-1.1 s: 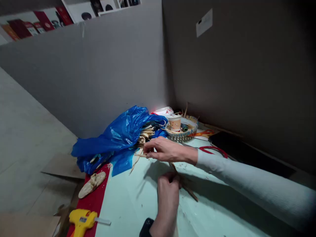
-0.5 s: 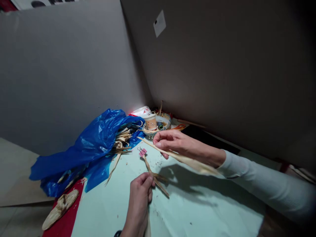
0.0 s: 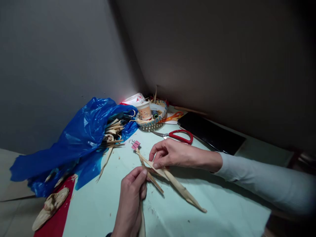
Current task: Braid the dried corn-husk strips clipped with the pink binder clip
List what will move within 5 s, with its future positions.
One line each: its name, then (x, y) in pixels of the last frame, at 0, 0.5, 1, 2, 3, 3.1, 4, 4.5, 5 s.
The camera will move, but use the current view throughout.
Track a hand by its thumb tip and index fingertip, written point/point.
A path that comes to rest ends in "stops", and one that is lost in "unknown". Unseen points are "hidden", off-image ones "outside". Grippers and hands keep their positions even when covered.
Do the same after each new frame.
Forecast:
wide corn-husk strip: (175, 182) (166, 190) (161, 192) (165, 181) (166, 183) (165, 185) (162, 183) (158, 183) (160, 185)
thin torn corn-husk piece: hidden hidden hidden hidden hidden hidden hidden (217, 139) (148, 124)
right hand: (153, 169)/(152, 164) (151, 165)/(148, 160) (148, 168)/(145, 159) (157, 172)/(155, 168) (156, 166)/(156, 169) (156, 169)/(156, 173) (149, 169)/(152, 170) (198, 110)/(202, 122) (141, 128)/(143, 130)

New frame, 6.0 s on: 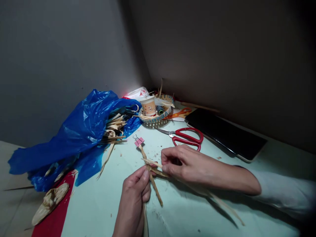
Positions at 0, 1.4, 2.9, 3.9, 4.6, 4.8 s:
corn-husk braid with pink binder clip: (147, 162) (149, 165) (144, 162) (145, 164) (143, 170) (144, 169)
wide corn-husk strip: (197, 189) (220, 214) (208, 192) hidden (154, 227) (152, 223)
left hand: (153, 167)/(158, 170) (151, 167)/(157, 165) (153, 167)/(154, 165) (153, 172)/(158, 171) (150, 173)/(146, 167) (150, 174)/(143, 167)
right hand: (163, 168)/(169, 173) (176, 183)/(171, 184) (163, 173)/(165, 177) (156, 198)/(148, 191) (144, 179)/(145, 184) (149, 178)/(156, 190)

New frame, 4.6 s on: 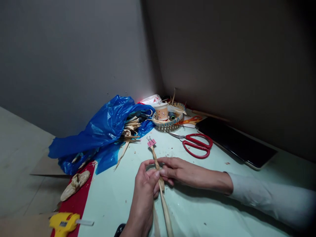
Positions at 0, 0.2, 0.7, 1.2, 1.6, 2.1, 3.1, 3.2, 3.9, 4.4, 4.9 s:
wide corn-husk strip: (165, 211) (164, 208) (169, 207) (169, 210) (178, 207) (190, 201) (194, 203) (204, 213) (199, 204) (206, 213) (214, 211)
left hand: (163, 167)/(159, 163) (163, 168)/(156, 163) (158, 171)/(158, 166) (158, 176)/(163, 178) (167, 188)/(167, 176) (166, 166)/(168, 177) (167, 169)/(163, 181) (167, 170)/(164, 182) (163, 172)/(164, 181) (161, 177)/(164, 190) (163, 186)/(169, 186)
right hand: (158, 171)/(158, 177) (162, 171)/(168, 182) (162, 172)/(164, 185) (164, 173)/(171, 184) (163, 172)/(169, 184) (165, 170)/(169, 181) (171, 173)/(175, 179) (171, 175)/(173, 180) (166, 171)/(164, 178) (166, 174)/(167, 181) (164, 175)/(177, 185)

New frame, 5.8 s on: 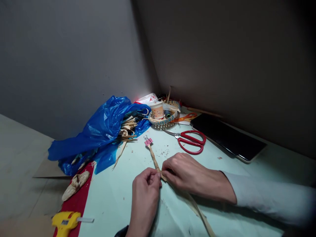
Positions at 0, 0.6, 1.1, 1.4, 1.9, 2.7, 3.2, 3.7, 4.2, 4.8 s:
wide corn-husk strip: (195, 207) (189, 207) (184, 206) (196, 208) (193, 204) (194, 201) (194, 200) (196, 206) (197, 203) (217, 203)
long pointed corn-husk strip: (120, 155) (120, 155) (120, 155) (120, 155) (120, 155) (126, 147) (110, 153) (107, 153) stops
left hand: (161, 172)/(161, 180) (162, 173)/(165, 177) (160, 173)/(162, 171) (161, 175)/(162, 175) (157, 176)/(157, 181) (121, 153)/(124, 154) (114, 156)/(120, 152) (163, 178)/(164, 184) (158, 172)/(166, 178) (162, 175)/(163, 179)
right hand: (166, 172)/(170, 179) (170, 191)/(164, 192) (155, 175)/(159, 183) (155, 174)/(158, 185) (158, 175)/(161, 185) (158, 175)/(163, 186) (157, 175)/(163, 185) (158, 175)/(163, 185) (161, 175)/(165, 183) (164, 177)/(172, 188)

